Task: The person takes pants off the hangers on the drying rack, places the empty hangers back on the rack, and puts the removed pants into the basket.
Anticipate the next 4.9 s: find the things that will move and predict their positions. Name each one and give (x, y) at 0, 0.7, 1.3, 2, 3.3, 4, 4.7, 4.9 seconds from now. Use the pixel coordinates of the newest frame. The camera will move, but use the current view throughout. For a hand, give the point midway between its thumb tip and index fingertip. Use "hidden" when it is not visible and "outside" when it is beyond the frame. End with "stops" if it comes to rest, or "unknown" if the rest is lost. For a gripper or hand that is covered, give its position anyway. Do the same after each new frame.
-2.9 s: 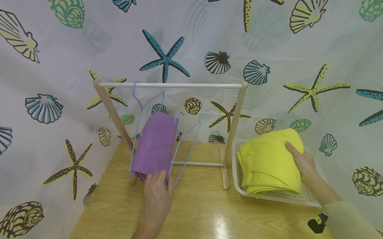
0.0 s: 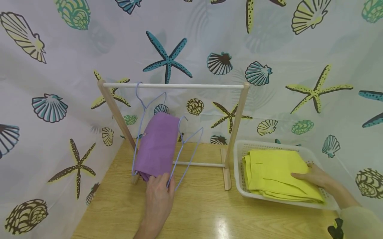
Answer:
right hand: (296, 165) (295, 160) (264, 156) (255, 168) (274, 166) (285, 183) (282, 188) (281, 188)

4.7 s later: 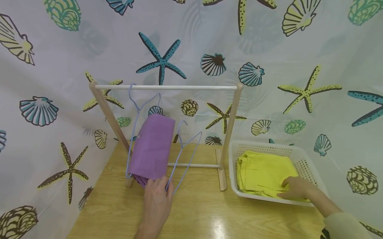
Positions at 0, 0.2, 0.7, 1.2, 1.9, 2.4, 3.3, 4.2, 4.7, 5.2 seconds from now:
yellow folded pants: (268, 174) (268, 174) (268, 174) (279, 173) stops
light blue wire hanger: (184, 156) (184, 156) (185, 156) (185, 156) (185, 156) (185, 156) (185, 156) (186, 156) (186, 150) (190, 144)
left hand: (173, 182) (173, 183) (172, 182) (172, 183) (172, 182) (174, 182) (173, 182) (174, 183) (174, 177) (176, 169)
right hand: (277, 187) (275, 187) (276, 186) (275, 175) (260, 152) (246, 142) (229, 131) stops

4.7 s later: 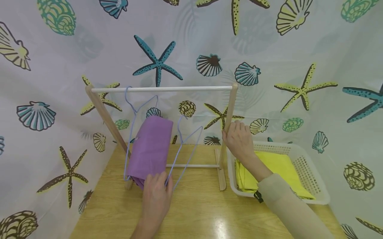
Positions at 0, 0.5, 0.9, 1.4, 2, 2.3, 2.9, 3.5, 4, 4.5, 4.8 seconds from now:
light blue wire hanger: (184, 151) (188, 144) (192, 137) (199, 129) (207, 123) (209, 125) stops
left hand: (172, 178) (174, 170) (177, 162) (180, 155) (188, 146) (191, 145) (192, 145) (194, 144) (196, 139) (181, 137) (168, 136)

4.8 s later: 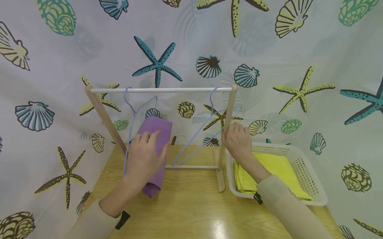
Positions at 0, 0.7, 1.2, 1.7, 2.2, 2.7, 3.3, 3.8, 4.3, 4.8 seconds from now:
purple folded pants: (159, 146) (159, 146) (159, 146) (159, 146) (159, 146) (148, 157) (148, 158) (147, 155) (147, 156) (147, 164)
lavender-blue wire hanger: (136, 120) (136, 120) (136, 120) (136, 120) (136, 121) (135, 121) (136, 121) (133, 115) (133, 113) (134, 119)
left hand: (167, 137) (137, 133) (139, 138) (141, 139) (138, 143) (132, 145) (129, 145) (126, 140) (124, 139) (124, 148)

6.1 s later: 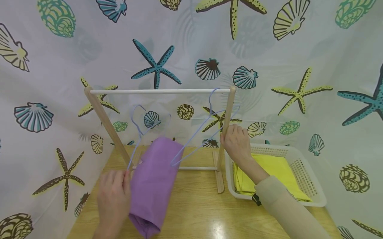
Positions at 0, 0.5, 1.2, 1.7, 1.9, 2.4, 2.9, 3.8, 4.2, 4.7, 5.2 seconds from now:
purple folded pants: (154, 185) (162, 191) (174, 194) (178, 194) (178, 194) (178, 194) (181, 193) (183, 193) (185, 194) (186, 194) (188, 194)
lavender-blue wire hanger: (143, 143) (153, 151) (167, 156) (171, 156) (171, 156) (172, 156) (174, 155) (177, 157) (178, 157) (174, 158) (173, 159)
left hand: (132, 171) (142, 177) (156, 182) (160, 182) (160, 183) (161, 183) (163, 182) stops
right hand: (226, 133) (226, 133) (226, 133) (223, 135) (223, 139) (219, 152) (211, 165) (198, 177) (195, 174) (197, 173) (201, 169)

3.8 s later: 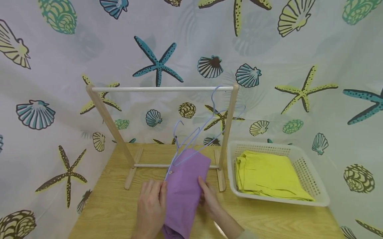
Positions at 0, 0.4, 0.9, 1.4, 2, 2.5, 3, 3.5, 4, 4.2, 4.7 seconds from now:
purple folded pants: (185, 191) (186, 192) (188, 193) (190, 193) (192, 194) (194, 194) (197, 193) (201, 191) (204, 189) (207, 187) (210, 186)
lavender-blue wire hanger: (178, 156) (180, 156) (176, 157) (175, 158) (175, 159) (179, 162) stops
right hand: (199, 176) (197, 173) (199, 172) (203, 168) (203, 168) (208, 166) (209, 167) (215, 162) (219, 160) (222, 158) (226, 158)

